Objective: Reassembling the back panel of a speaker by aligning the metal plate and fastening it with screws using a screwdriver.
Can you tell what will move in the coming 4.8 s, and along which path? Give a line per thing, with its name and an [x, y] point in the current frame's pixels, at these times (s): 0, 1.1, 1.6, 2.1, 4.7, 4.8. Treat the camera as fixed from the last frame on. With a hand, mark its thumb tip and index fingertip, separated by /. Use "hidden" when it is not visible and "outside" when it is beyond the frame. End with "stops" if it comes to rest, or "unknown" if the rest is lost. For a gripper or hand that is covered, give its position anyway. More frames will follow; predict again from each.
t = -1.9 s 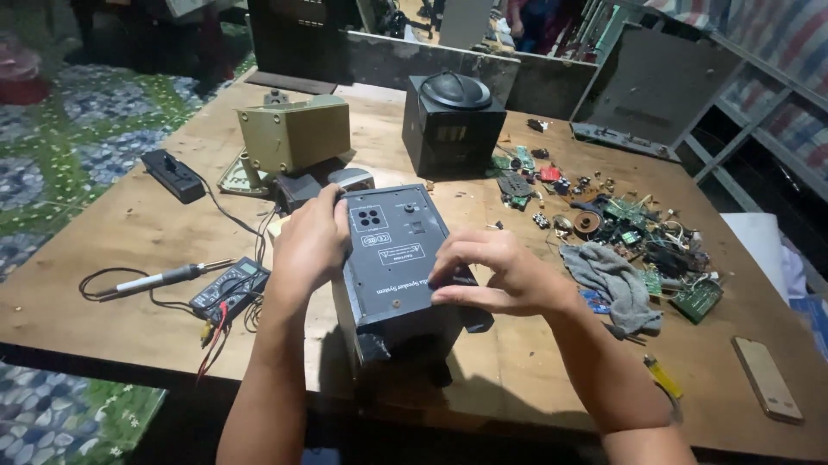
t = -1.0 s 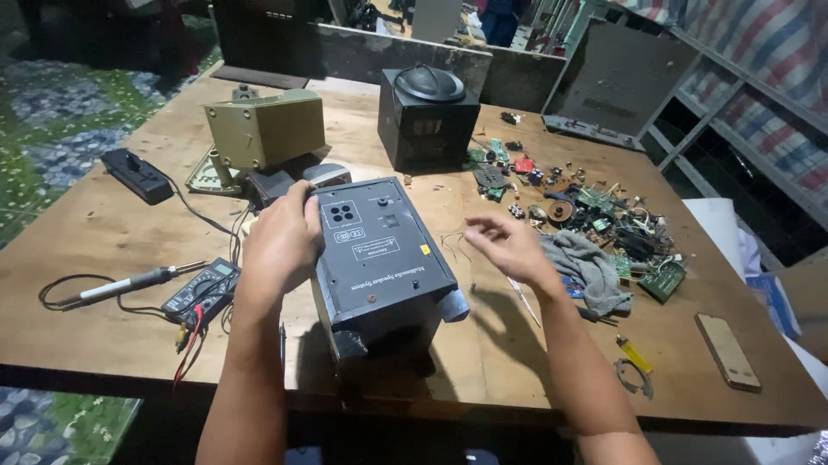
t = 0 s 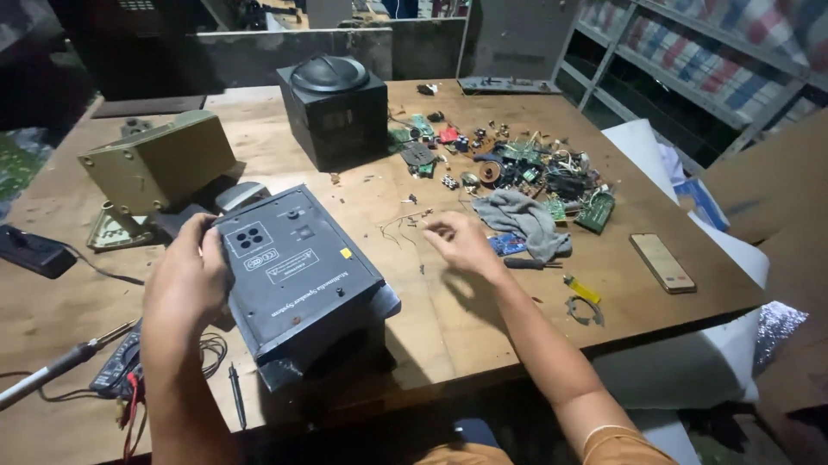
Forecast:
dark grey speaker with labelled metal back panel: [298, 284] [277, 283] [271, 282] [281, 281] [267, 285] [272, 286]
left hand: [208, 230]/[216, 225] [210, 228]/[214, 224] [211, 231]/[214, 226] [212, 233]/[219, 217] [189, 256]/[191, 225] [203, 261]/[205, 231]
right hand: [429, 235]/[426, 229] [344, 287]/[345, 282] [354, 254]/[348, 249] [431, 205]/[432, 213] [414, 211]/[412, 209] [416, 207]/[413, 205]

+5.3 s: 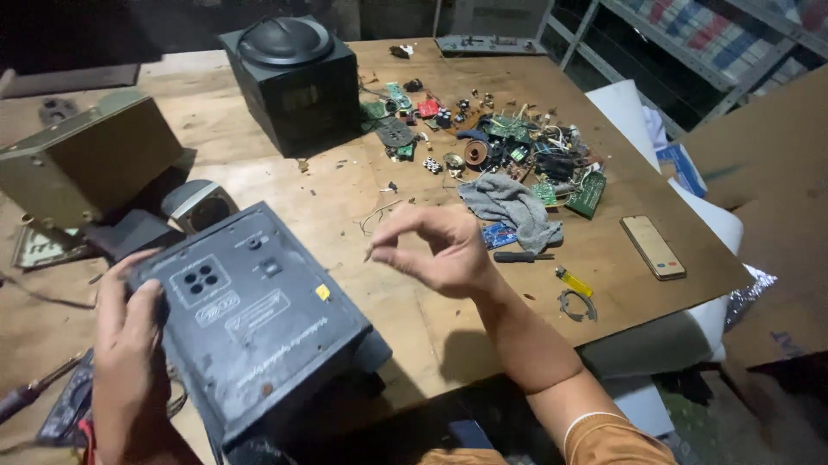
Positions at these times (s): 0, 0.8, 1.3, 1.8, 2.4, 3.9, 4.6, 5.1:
dark grey speaker with labelled metal back panel: [259, 329] [280, 325] [276, 328] [281, 327] [286, 322] [281, 330] stops
clear-handled screwdriver: hidden hidden hidden hidden hidden [418, 250] outside [321, 406]
small metal screw: [367, 257] [323, 396] [315, 397] [313, 405] [326, 403] [314, 415] stops
left hand: [145, 285]/[152, 258] [162, 285]/[173, 268] [161, 286]/[172, 268] [163, 281]/[172, 264] [170, 276]/[177, 257] [155, 292]/[165, 272] stops
right hand: [375, 254]/[376, 240] [339, 359]/[323, 368] [334, 360]/[318, 368] [335, 370]/[327, 379] [334, 371]/[335, 364] [442, 205]/[432, 197] [301, 357]/[249, 339] [362, 293]/[340, 245]

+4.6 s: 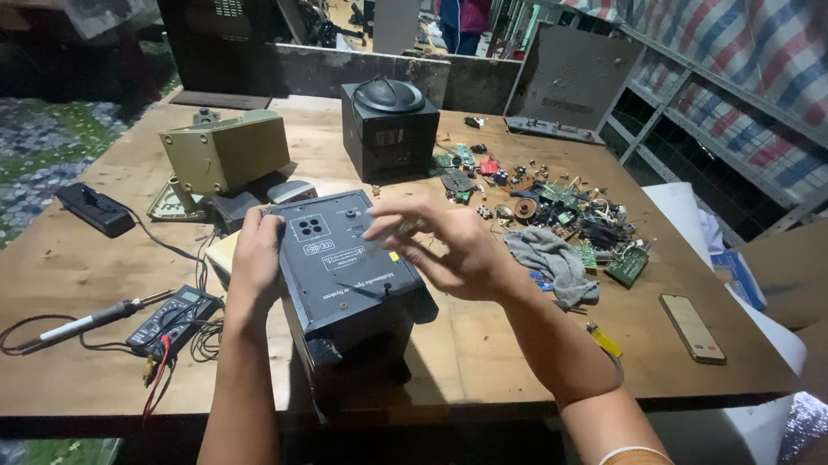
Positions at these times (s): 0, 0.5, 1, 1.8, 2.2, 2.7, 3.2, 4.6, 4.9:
dark grey speaker with labelled metal back panel: [348, 279] [350, 278] [350, 276] [351, 278] [349, 277] [311, 276] [312, 281] [354, 273] [354, 274]
clear-handled screwdriver: [392, 240] [425, 224] [422, 236] [407, 244] [412, 237] [415, 225] [419, 212] [422, 238] [423, 237]
small metal screw: [387, 289] [387, 289] [387, 289] [390, 286] [401, 284] hidden hidden [412, 280] [414, 284]
left hand: [282, 218]/[287, 213] [282, 216]/[288, 210] [286, 214]/[289, 209] [282, 214]/[288, 208] [283, 224]/[288, 213] [274, 226]/[276, 212] [273, 228]/[278, 212] [299, 212]/[303, 208] [295, 211]/[300, 207]
right hand: [394, 240]/[374, 209] [441, 211]/[434, 176] [437, 220]/[424, 183] [412, 226]/[394, 187] [395, 228]/[384, 192] [399, 232]/[390, 193] [414, 223]/[398, 194] [400, 234]/[393, 180] [409, 219]/[393, 172]

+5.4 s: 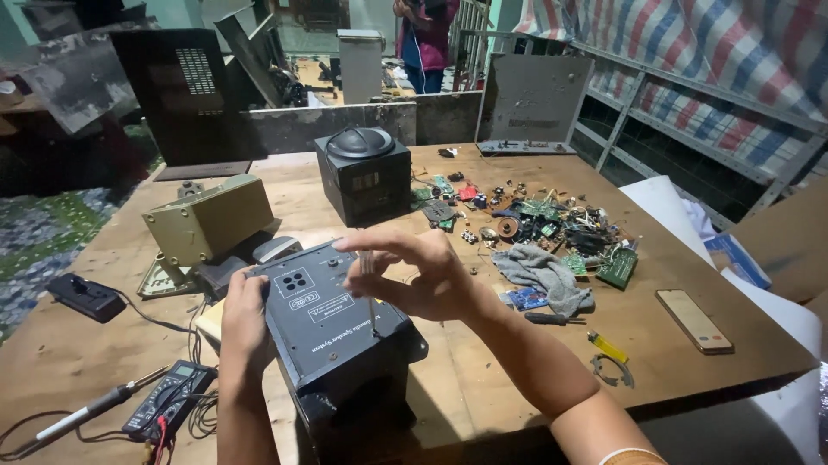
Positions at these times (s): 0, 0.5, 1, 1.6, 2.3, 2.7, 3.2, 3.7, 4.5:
small metal screw: [375, 333] [373, 334] [374, 333] [376, 332] [370, 337] [367, 340] [363, 340] [360, 339] [355, 342]
right hand: [353, 283]/[334, 243] [356, 289]/[334, 247] [361, 289]/[342, 250] [362, 286]/[345, 243] [363, 286]/[341, 246] [364, 286]/[350, 246] [359, 289]/[345, 245] [362, 296]/[351, 247] [367, 272]/[330, 251]

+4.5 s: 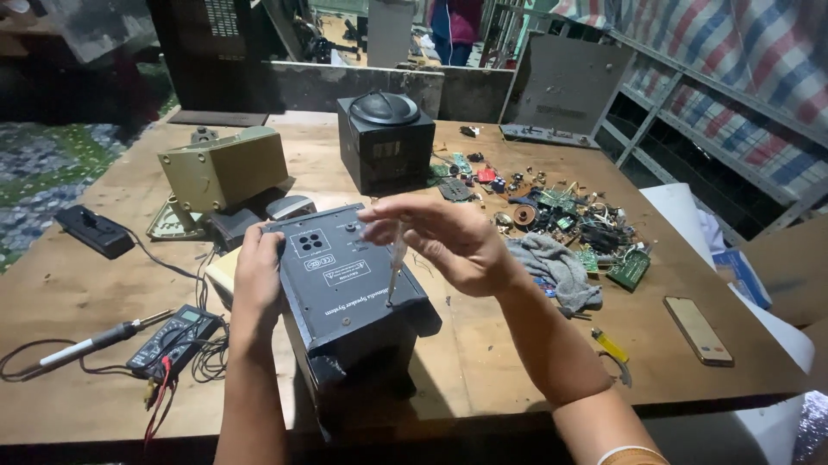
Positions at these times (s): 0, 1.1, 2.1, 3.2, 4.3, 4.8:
right hand: [408, 235]/[374, 207] [405, 239]/[371, 211] [385, 250]/[384, 196] [386, 252]/[372, 209] stops

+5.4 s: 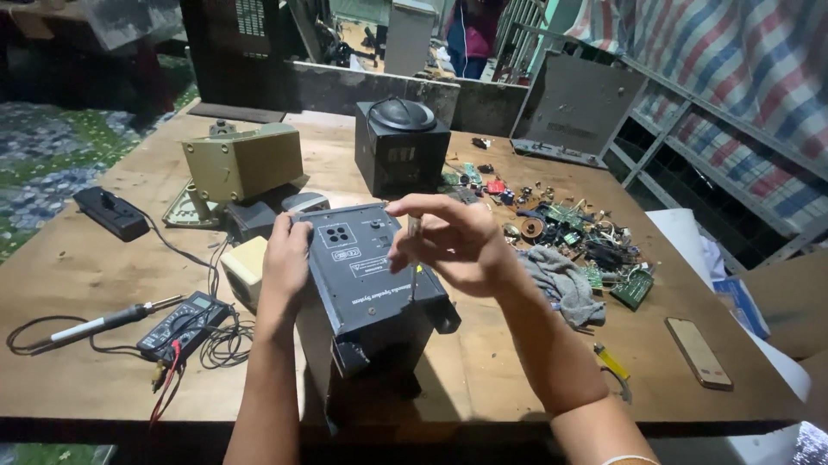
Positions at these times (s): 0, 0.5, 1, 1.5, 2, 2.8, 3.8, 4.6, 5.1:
right hand: [405, 250]/[384, 211] [413, 234]/[398, 205] [413, 246]/[397, 208] [412, 238]/[396, 199] [408, 242]/[395, 203] [410, 249]/[398, 203] [413, 240]/[411, 198] [413, 241]/[403, 194] [417, 235]/[413, 196]

